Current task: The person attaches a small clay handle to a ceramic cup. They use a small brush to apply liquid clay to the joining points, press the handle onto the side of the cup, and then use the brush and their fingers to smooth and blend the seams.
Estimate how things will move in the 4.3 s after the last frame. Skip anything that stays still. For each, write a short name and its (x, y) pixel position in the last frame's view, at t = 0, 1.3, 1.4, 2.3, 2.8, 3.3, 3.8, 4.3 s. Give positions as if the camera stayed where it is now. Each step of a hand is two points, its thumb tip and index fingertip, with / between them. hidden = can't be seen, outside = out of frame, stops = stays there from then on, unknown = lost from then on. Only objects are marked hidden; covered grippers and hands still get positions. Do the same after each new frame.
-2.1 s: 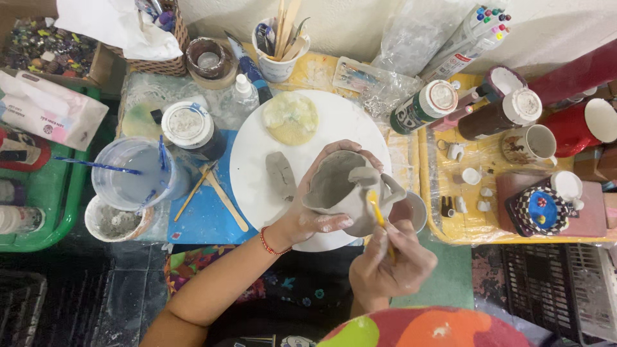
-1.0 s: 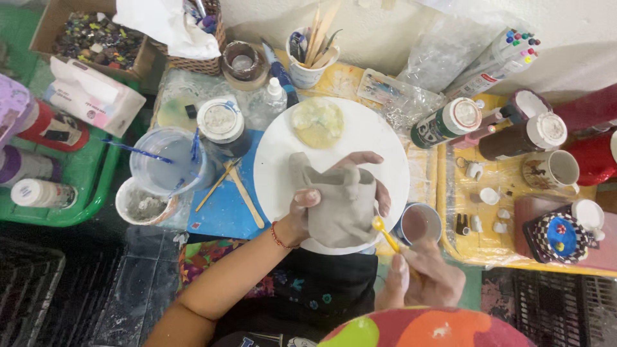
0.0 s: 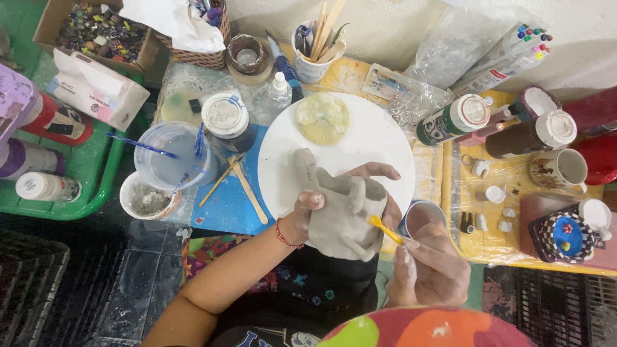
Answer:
gray clay cup: (347, 214) (351, 206) (353, 200) (354, 192) (376, 199) (414, 193) (425, 212) (420, 218)
yellow sculpting tool: (391, 234) (416, 228) (428, 226) (416, 231) (436, 245) (472, 263) (445, 250) (463, 253)
left hand: (319, 200)/(397, 182) (337, 201)/(383, 166) (346, 201)/(374, 158) (384, 220)/(343, 146) (392, 224)/(369, 157) (442, 227)/(411, 152) (437, 246)/(429, 173) (408, 250)/(424, 183)
right hand: (400, 243)/(419, 241) (425, 230)/(434, 231) (436, 230)/(445, 232) (417, 241)/(436, 242) (446, 252)/(454, 252) (476, 264)/(477, 270) (445, 247)/(448, 251) (470, 260)/(473, 264)

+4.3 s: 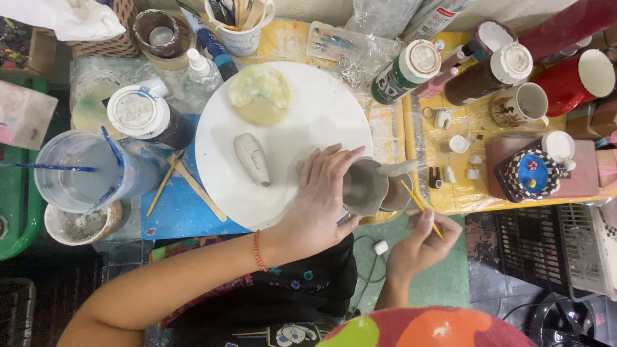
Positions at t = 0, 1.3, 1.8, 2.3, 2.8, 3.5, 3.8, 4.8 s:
yellow sculpting tool: (421, 208) (400, 216) (400, 216) (398, 218) (406, 209) (409, 210) (413, 209) (416, 212)
left hand: (359, 221)/(358, 149) (382, 183)/(400, 160) (379, 181)/(397, 164) (381, 177)/(398, 158) stops
right hand: (428, 214)/(432, 217) (397, 214)/(415, 220) (398, 213)/(414, 222) (394, 214)/(411, 222) (402, 209)/(418, 217) (405, 208)/(422, 215) (409, 206)/(422, 212) (414, 207)/(426, 215)

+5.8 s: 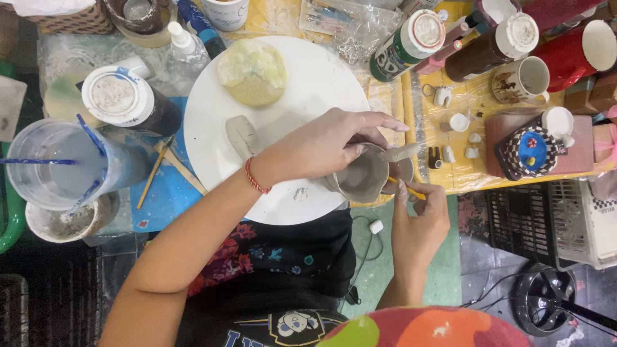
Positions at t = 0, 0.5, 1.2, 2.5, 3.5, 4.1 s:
gray clay cup: (361, 173) (344, 175) (310, 196) (328, 164) stops
yellow sculpting tool: (407, 189) (422, 189) (385, 201) (363, 198) (320, 190) (318, 190)
left hand: (358, 152)/(404, 125) (331, 162)/(348, 106) (305, 181)/(340, 141) (298, 179)/(287, 125) (296, 211)/(293, 147) (294, 209)/(295, 150)
right hand: (400, 186)/(413, 190) (427, 188)/(436, 193) (408, 221)/(382, 221) (376, 206)/(384, 203) (320, 204)/(329, 203) (314, 202)/(320, 201)

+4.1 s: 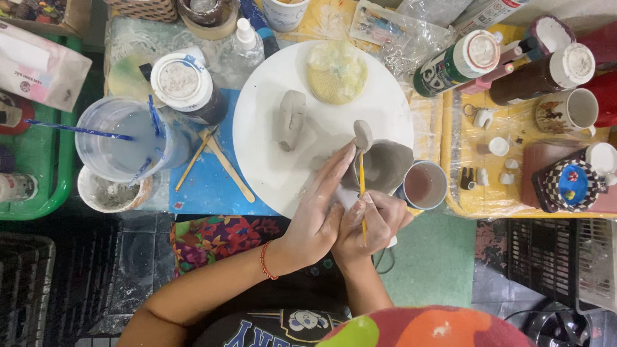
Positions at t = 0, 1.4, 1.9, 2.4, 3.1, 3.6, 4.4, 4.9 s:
yellow sculpting tool: (362, 191) (356, 196) (370, 201) (361, 198) (368, 199) (354, 196) (364, 200) (382, 197)
left hand: (336, 206)/(349, 149) (346, 203)/(354, 147) (331, 206)/(353, 147) (338, 200)/(354, 144) (331, 206)/(354, 148) (349, 196)/(355, 147) (333, 203)/(356, 147) (331, 204)/(357, 147)
right hand: (358, 203)/(363, 202) (347, 202)/(358, 206) (366, 211)/(373, 209) (355, 200)/(363, 204) (365, 202)/(373, 205) (345, 194)/(357, 195) (361, 196)/(370, 200) (386, 195)/(391, 198)

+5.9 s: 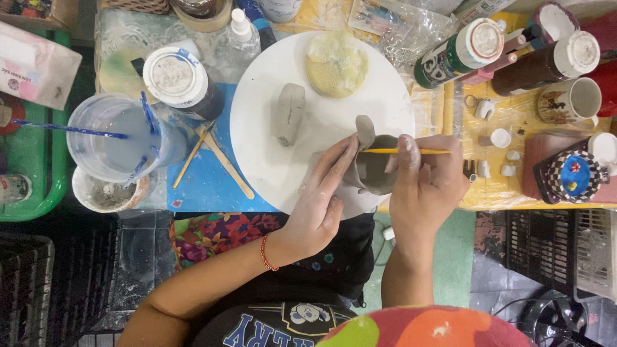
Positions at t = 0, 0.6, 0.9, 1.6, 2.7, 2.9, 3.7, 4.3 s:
yellow sculpting tool: (405, 151) (415, 157) (417, 161) (421, 191) (407, 168) (410, 168) (400, 163) (402, 163)
left hand: (331, 199)/(355, 140) (335, 200)/(352, 140) (333, 201)/(352, 140) (347, 189)/(340, 123) (348, 181)/(355, 132) (348, 181)/(355, 132) (372, 198)/(350, 116) (374, 196)/(350, 114)
right hand: (406, 138)/(410, 148) (429, 147)/(428, 156) (430, 150)/(426, 159) (422, 193)/(434, 191) (403, 174)/(410, 164) (403, 171)/(409, 161) (411, 173)/(412, 163) (413, 172)/(418, 164)

